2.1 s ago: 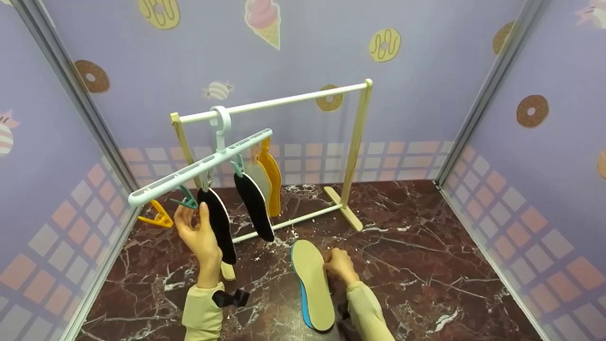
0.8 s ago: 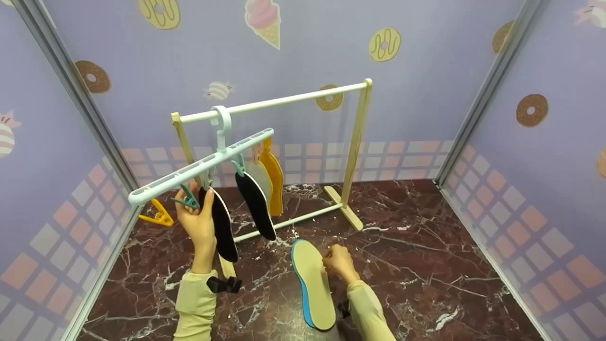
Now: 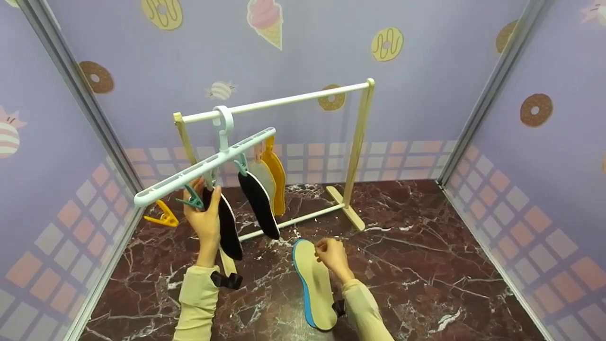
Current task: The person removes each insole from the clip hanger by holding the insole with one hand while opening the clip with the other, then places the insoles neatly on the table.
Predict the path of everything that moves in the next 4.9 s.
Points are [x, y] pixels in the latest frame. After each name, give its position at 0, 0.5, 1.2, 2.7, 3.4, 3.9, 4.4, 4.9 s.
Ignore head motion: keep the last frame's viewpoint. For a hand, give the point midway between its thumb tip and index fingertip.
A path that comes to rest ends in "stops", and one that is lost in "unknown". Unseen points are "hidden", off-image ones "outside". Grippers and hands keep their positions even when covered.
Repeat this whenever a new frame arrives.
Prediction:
black insole with white edge: [227, 224] [234, 228] [238, 229] [242, 231] [243, 232] stops
right hand: [312, 244] [292, 232] [265, 225] [244, 223] [245, 228] [245, 228] [243, 228] [248, 230]

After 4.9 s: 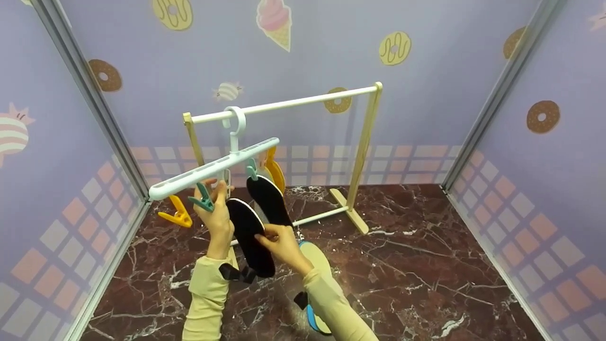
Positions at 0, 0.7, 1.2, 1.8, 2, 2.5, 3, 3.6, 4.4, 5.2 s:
black insole with white edge: [250, 237] [254, 237] [257, 237] [268, 239] [274, 239] [286, 241] [296, 243] [314, 246] [332, 256] [344, 270]
left hand: [217, 176] [218, 176] [219, 178] [216, 178] [215, 178] [214, 180] [214, 181] [214, 181] [210, 183] [206, 181]
right hand: [253, 231] [257, 231] [261, 231] [272, 232] [277, 232] [287, 232] [299, 233] [319, 232] [338, 239] [348, 250]

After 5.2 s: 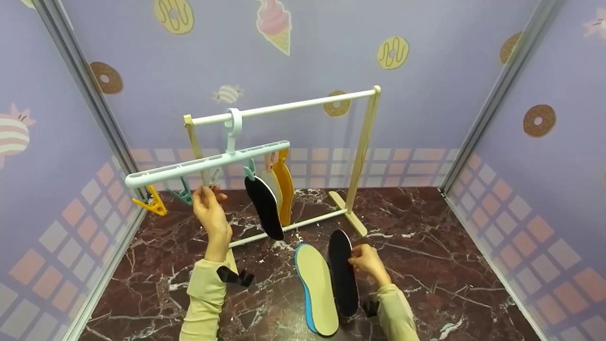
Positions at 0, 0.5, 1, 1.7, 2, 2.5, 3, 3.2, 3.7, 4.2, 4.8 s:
black insole with white edge: [265, 207] [265, 207] [265, 207] [265, 207] [265, 207] [265, 207] [265, 207] [265, 207] [265, 207] [265, 207] [281, 205]
left hand: [205, 183] [205, 183] [206, 183] [217, 187] [225, 188] [231, 180] [237, 173] [239, 169] [245, 163] [243, 162] [252, 162]
right hand: [347, 252] [348, 256] [351, 260] [356, 262] [355, 262] [359, 265] [361, 261] [358, 256] [350, 243] [335, 229] [314, 223]

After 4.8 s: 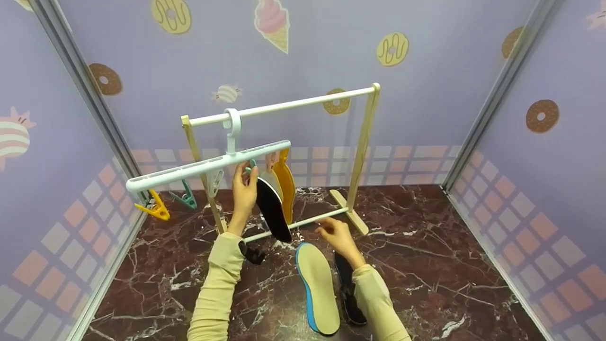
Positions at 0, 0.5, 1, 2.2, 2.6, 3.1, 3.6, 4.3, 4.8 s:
black insole with white edge: [272, 208] [272, 213] [275, 212] [272, 217] [272, 218] [272, 222] [277, 221] [285, 222] [297, 224]
right hand: [314, 222] [296, 217] [278, 212] [276, 207] [276, 207] [276, 210] [282, 209] [290, 211] [302, 213]

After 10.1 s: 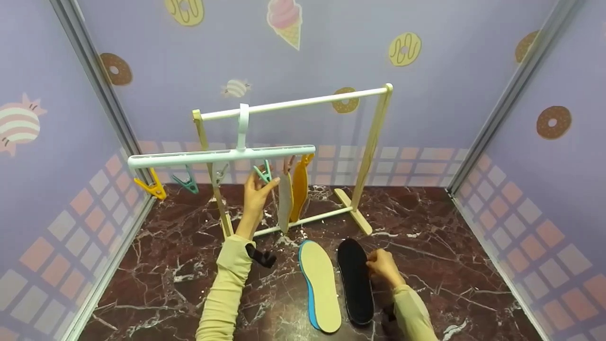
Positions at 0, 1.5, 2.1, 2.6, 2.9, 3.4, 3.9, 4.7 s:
grey and yellow insole: [284, 202] [284, 202] [284, 202] [284, 202] [284, 202] [289, 210] stops

